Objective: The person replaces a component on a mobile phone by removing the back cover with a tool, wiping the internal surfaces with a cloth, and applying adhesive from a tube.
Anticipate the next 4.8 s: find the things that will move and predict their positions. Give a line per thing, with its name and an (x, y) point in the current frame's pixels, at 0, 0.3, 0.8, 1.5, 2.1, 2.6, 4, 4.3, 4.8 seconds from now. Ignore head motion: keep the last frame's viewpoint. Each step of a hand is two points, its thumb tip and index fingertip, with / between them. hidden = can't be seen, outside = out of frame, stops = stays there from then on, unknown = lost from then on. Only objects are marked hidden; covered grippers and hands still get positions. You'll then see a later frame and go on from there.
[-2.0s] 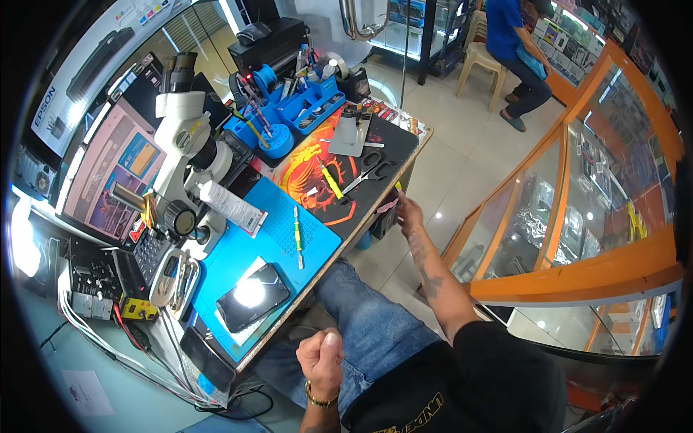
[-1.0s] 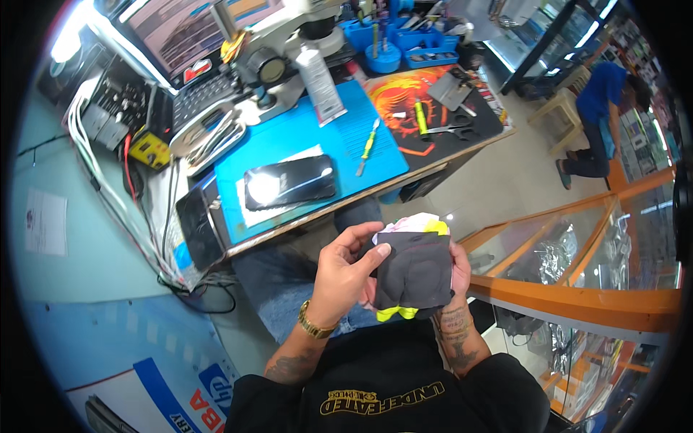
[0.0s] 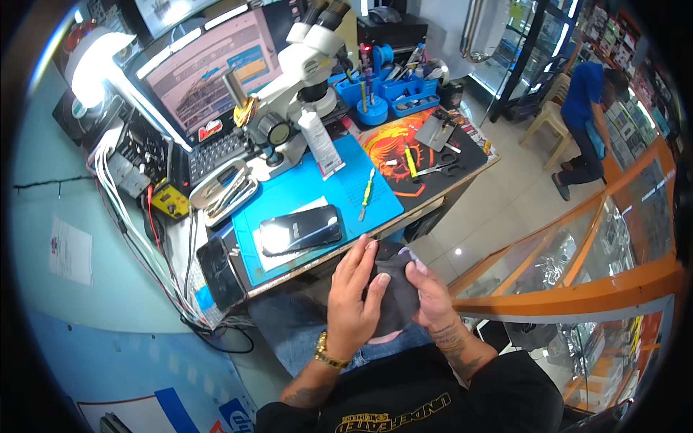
pink, grey and yellow cleaning cloth: (394, 290) (424, 256) (453, 269) (453, 276) (451, 293) (457, 283) (365, 279) (346, 291) (350, 305)
left hand: (384, 277)/(375, 247) (420, 252)/(415, 232) (360, 157)/(328, 160) (430, 146)/(416, 147) (416, 65)/(405, 66) (423, 44)/(414, 45) (273, 271)/(250, 242) (270, 290)/(261, 250) (261, 286)/(262, 254)
right hand: (405, 266)/(383, 251) (422, 280)/(412, 236) (468, 250)/(455, 233) (463, 256)/(454, 244) (458, 274)/(450, 264) (462, 264)/(454, 255) (360, 244)/(341, 242) (342, 248)/(313, 257) (346, 264)/(316, 269)

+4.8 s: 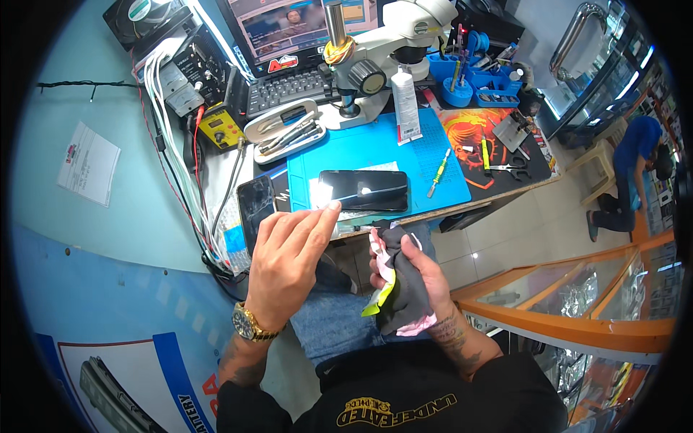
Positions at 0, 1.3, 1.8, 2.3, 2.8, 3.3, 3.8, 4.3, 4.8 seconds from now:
pink, grey and yellow cleaning cloth: (401, 281) (439, 209) (397, 176) (382, 188) (404, 166) (416, 260) (417, 264) (434, 209) (382, 186)
small needle-tip squeeze bottle: (340, 227) (293, 173) (301, 173) (305, 168) (309, 153) (330, 198) (330, 200) (339, 138) (335, 141)
left hand: (319, 239)/(334, 204) (307, 173)/(288, 154) (319, 178)/(283, 153) (318, 174)/(300, 158) (323, 160)/(307, 146) (314, 209)/(323, 183) (313, 208)/(323, 187) (347, 150)/(333, 137) (372, 226)/(321, 158)
right hand: (410, 237)/(375, 235) (429, 201)/(419, 192) (404, 199)/(380, 178) (392, 213)/(368, 194) (400, 172)/(389, 158) (417, 208)/(386, 211) (418, 214)/(382, 218) (429, 197)/(414, 191) (392, 206)/(371, 190)

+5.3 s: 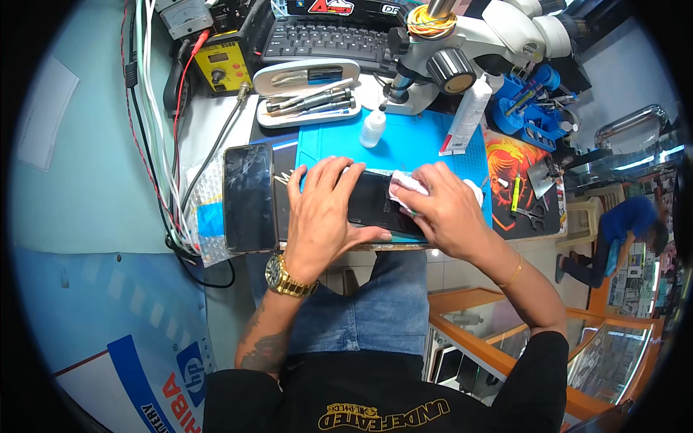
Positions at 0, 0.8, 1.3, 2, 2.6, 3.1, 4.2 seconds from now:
pink, grey and yellow cleaning cloth: (409, 191) (408, 205) (400, 217) (398, 215) (505, 193) (402, 317) (444, 286)
glossy black smartphone: (372, 201) (372, 199) (371, 200) (369, 200) (382, 196) (386, 186) (386, 186)
left hand: (383, 237)/(360, 167) (382, 235)/(360, 171) (381, 237)/(360, 173) (379, 235)/(358, 171) (382, 234)/(348, 170) (384, 267)/(384, 259) (433, 249)/(426, 241)
right hand: (413, 212)/(401, 188) (412, 229)/(397, 206) (403, 242)/(387, 217) (400, 238)/(387, 216) (500, 175)/(498, 153) (420, 263)/(387, 261) (466, 266)/(448, 252)

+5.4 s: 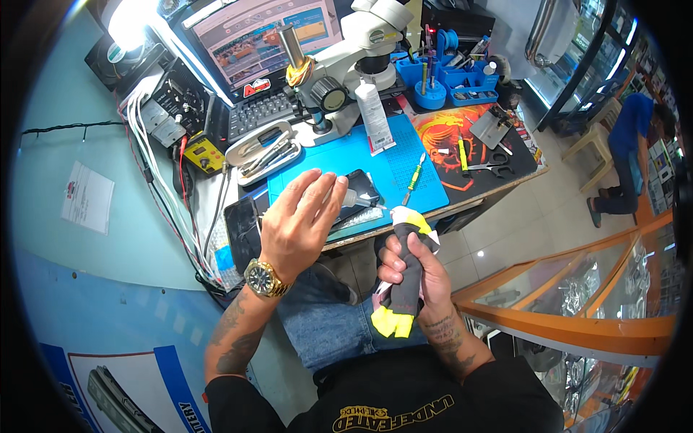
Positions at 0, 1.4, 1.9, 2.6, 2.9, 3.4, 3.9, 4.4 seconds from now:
pink, grey and yellow cleaning cloth: (405, 273) (432, 266) (377, 193) (368, 187) (334, 235) (352, 182) (349, 235) (476, 222)
small needle-tip squeeze bottle: (349, 198) (317, 151) stops
glossy black smartphone: (357, 191) (357, 191) (342, 209) (343, 210) (348, 208) (343, 219) (350, 212) (348, 211)
left hand: (320, 205)/(342, 178) (330, 192)/(294, 150) (335, 241)/(294, 205) (339, 240)/(294, 211) (335, 244)/(292, 215) (338, 245)/(296, 216) (338, 242)/(293, 212) (340, 241)/(288, 206)
right hand: (417, 233)/(400, 251) (432, 247)/(422, 240) (385, 206)/(372, 181) (362, 226)/(351, 200) (338, 225)/(339, 213) (352, 187)/(348, 176) (354, 245)/(346, 226) (469, 202)/(469, 186)

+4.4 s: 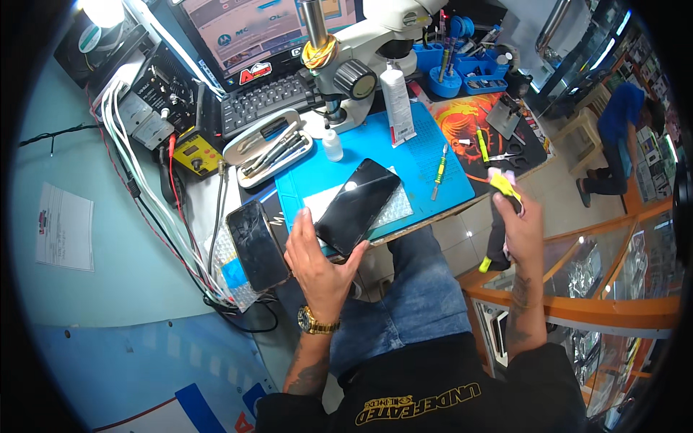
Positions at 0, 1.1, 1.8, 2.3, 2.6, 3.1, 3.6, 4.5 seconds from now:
pink, grey and yellow cleaning cloth: (501, 214) (419, 263) (438, 244) (442, 256) (447, 262) (449, 268) (477, 258) (371, 227)
small needle-tip squeeze bottle: (332, 144) (332, 144) (326, 143) (392, 182) (406, 189) (395, 187) (328, 139) (334, 145)
left hand: (361, 242)/(305, 210) (414, 266)/(408, 241) (339, 149)/(310, 137) (365, 193)/(392, 161) (375, 196)/(394, 165) (368, 189)/(382, 164) (344, 157)/(326, 143) (363, 243)/(304, 211)
right hand: (494, 195)/(493, 178) (415, 268)/(393, 239) (439, 215)/(428, 196) (460, 212)/(433, 201) (468, 218)/(439, 201) (468, 221)/(435, 208) (499, 215)/(471, 203) (371, 243)/(363, 227)

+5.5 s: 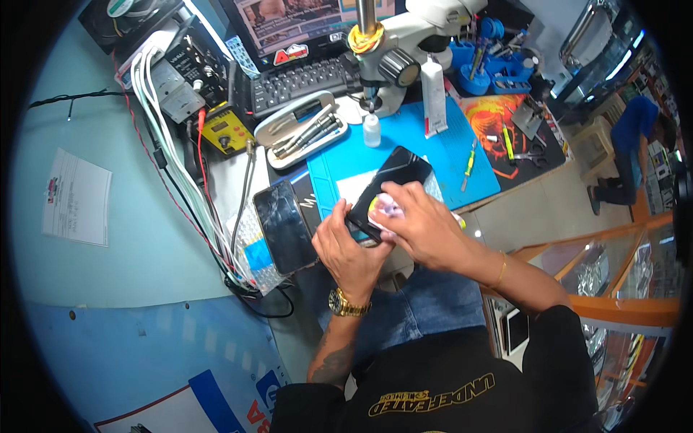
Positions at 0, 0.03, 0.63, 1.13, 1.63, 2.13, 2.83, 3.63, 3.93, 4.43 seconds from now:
pink, grey and yellow cleaning cloth: (387, 211) (385, 224) (373, 211) (364, 216) (415, 192) (419, 191) (396, 164) (482, 123) (502, 141) (502, 141)
glossy black smartphone: (389, 188) (390, 192) (395, 186) (393, 188) (386, 199) (383, 198) (375, 205) (385, 191) (384, 188) (390, 213)
left hand: (390, 231)/(344, 203) (388, 233)/(343, 204) (387, 230)/(342, 202) (383, 233)/(341, 204) (390, 234)/(343, 206) (392, 235)/(343, 204) (388, 235)/(340, 204) (390, 204)/(364, 174) (393, 197)/(368, 164) (401, 201)/(376, 188)
right hand: (386, 249)/(379, 230) (386, 255)/(377, 237) (377, 241)/(364, 220) (370, 238)/(367, 221) (408, 218)/(407, 200) (418, 210)/(416, 196) (397, 192)/(393, 169) (469, 132)/(475, 100) (447, 227)/(450, 234) (416, 242)/(407, 235)

